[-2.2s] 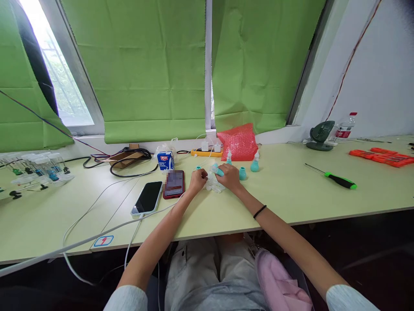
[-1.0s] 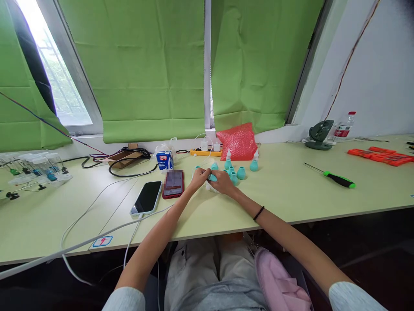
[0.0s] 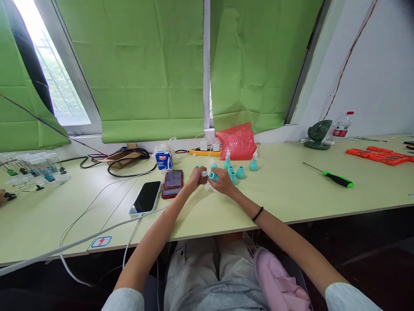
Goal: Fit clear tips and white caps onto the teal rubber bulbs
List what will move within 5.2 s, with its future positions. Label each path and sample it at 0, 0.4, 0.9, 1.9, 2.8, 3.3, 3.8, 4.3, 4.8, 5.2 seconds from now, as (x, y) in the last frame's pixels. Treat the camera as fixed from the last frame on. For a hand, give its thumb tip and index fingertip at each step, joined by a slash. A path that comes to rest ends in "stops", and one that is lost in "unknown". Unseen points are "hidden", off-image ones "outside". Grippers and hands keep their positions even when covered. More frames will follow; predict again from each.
teal rubber bulb: (214, 176) (221, 168) (221, 163) hidden hidden (222, 175) (222, 175) (222, 175) (222, 175) hidden
teal rubber bulb: (213, 167) (213, 167) (213, 167) (213, 167) (213, 167) (213, 167) (214, 164) (214, 161) (214, 158) (212, 168)
left hand: (208, 166)/(209, 169) (210, 170)/(208, 173) (211, 177)/(210, 174) (211, 176)/(212, 170) (214, 180)/(215, 170) (215, 179)/(214, 169) (218, 170)/(218, 162) (221, 165)/(218, 162) (213, 157)/(211, 154) (212, 173)/(209, 169)
right hand: (210, 177)/(210, 179) (217, 169)/(217, 166) (219, 164)/(218, 157) (218, 170)/(218, 172) (218, 171)/(212, 166) (228, 160)/(225, 155) (236, 155)/(236, 150) (233, 158)/(232, 153) (222, 162)/(222, 156) (213, 173)/(210, 160)

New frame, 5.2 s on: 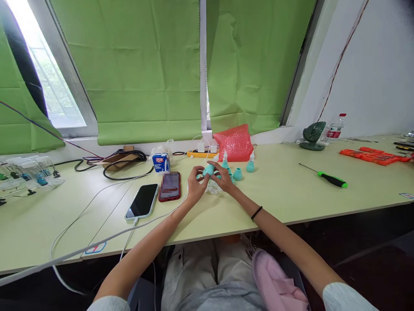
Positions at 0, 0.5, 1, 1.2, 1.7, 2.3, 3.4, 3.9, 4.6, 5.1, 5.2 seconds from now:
teal rubber bulb: (209, 170) (213, 178) (213, 179) (213, 179) (215, 178) (216, 183) stops
left hand: (209, 176)/(206, 171) (204, 171)/(205, 179) (200, 168)/(201, 181) (198, 168)/(200, 181) (206, 177)/(204, 178) (209, 175)/(209, 175) (208, 177)/(211, 177) (209, 178)/(210, 180) (211, 175)/(208, 173) (207, 174)/(206, 176) (205, 172)/(207, 174)
right hand: (210, 175)/(207, 163) (209, 178)/(208, 169) (205, 178)/(205, 176) (205, 178)/(206, 176) (209, 179)/(209, 175) (211, 176)/(211, 178) stops

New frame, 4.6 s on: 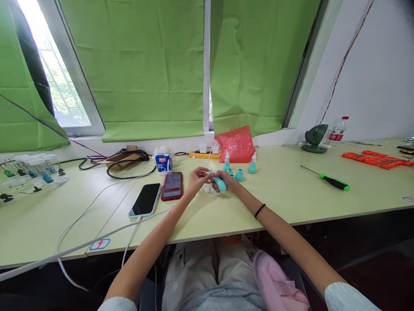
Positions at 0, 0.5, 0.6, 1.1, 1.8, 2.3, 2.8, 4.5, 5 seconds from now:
teal rubber bulb: (221, 184) (219, 184) (218, 184) (218, 186) (208, 183) (209, 186) (209, 186) (210, 186) (207, 183)
left hand: (213, 175)/(211, 173) (210, 174)/(209, 175) (208, 172)/(209, 174) (212, 173)/(213, 175) (208, 169)/(208, 172) (210, 172)/(209, 175) (211, 172)/(210, 175) (211, 173)/(209, 176) (207, 169)/(206, 172)
right hand: (214, 176)/(213, 180) (213, 176)/(212, 179) (213, 176)/(212, 179) (210, 179)/(210, 184) (221, 268)/(221, 268) (221, 288)/(218, 283) (218, 281)/(214, 280) unknown

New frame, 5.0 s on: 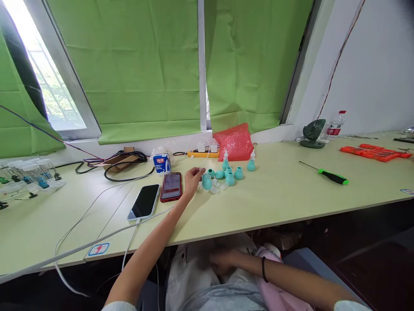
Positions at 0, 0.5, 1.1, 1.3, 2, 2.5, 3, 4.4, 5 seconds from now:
teal rubber bulb: (206, 182) (204, 181) (206, 183) (206, 182) (216, 180) (214, 183) (216, 177) (218, 177) hidden
white cap: hidden hidden hidden hidden (211, 172) (206, 173) (200, 175) hidden hidden
left hand: (205, 169)/(205, 172) (200, 168)/(201, 171) (204, 170)/(204, 170) (205, 169)/(203, 168) (209, 172)/(210, 173) (212, 177)/(204, 186) (205, 171)/(200, 181) (212, 183)/(213, 178) (213, 185)/(214, 180)
right hand: (222, 276)/(221, 276) (215, 193)/(215, 196) (211, 180)/(210, 178) (208, 180)/(208, 174) (217, 174)/(215, 180) (208, 186)/(208, 183) (211, 180)/(214, 182) (217, 176)/(212, 174) (246, 167)/(241, 163)

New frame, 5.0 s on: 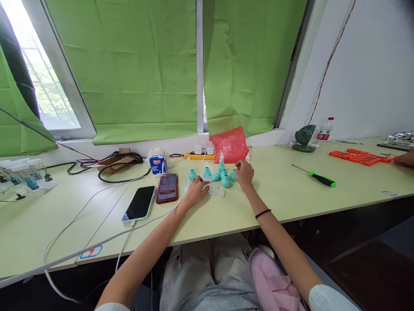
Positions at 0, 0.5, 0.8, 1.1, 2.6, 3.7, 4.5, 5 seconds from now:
teal rubber bulb: (247, 167) (247, 167) (247, 167) hidden (245, 166) hidden (213, 185) (216, 181)
left hand: (209, 187)/(210, 182) (208, 187)/(211, 183) (208, 187)/(211, 183) (208, 187)/(211, 183) (208, 187)/(210, 183) (203, 175)/(206, 179) (202, 173)/(202, 180) (204, 182)/(206, 175)
right hand: (241, 169)/(237, 166) (239, 171)/(235, 169) (238, 170)/(235, 169) (242, 167)/(239, 166) (244, 168)/(244, 165) (207, 183)/(202, 170) (206, 186)/(208, 184) (210, 180)/(208, 173)

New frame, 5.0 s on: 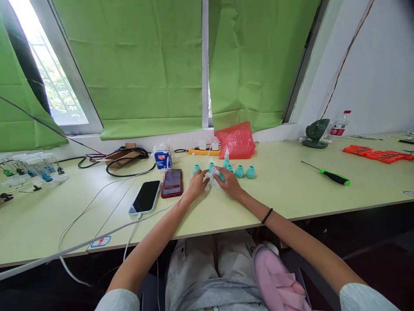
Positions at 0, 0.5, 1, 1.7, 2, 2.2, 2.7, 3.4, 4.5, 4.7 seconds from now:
teal rubber bulb: (221, 177) (220, 179) (220, 178) (219, 180) (219, 179) (218, 179) (219, 178) (222, 175) (214, 186) (214, 185)
left hand: (209, 178)/(210, 171) (214, 179)/(217, 174) (213, 178)/(214, 179) (211, 178)/(211, 182) (211, 178)/(212, 181) (211, 178)/(211, 181) (212, 178)/(214, 173) (202, 170)/(203, 171) (210, 175)/(208, 188) (211, 174)/(208, 182)
right hand: (214, 175)/(212, 168) (216, 180)/(216, 177) (216, 180)/(216, 175) (216, 180)/(215, 177) (216, 179)/(215, 176) (216, 179)/(215, 175) (216, 178)/(216, 175) (216, 175)/(218, 171) (208, 188)/(210, 187) (207, 188)/(210, 186)

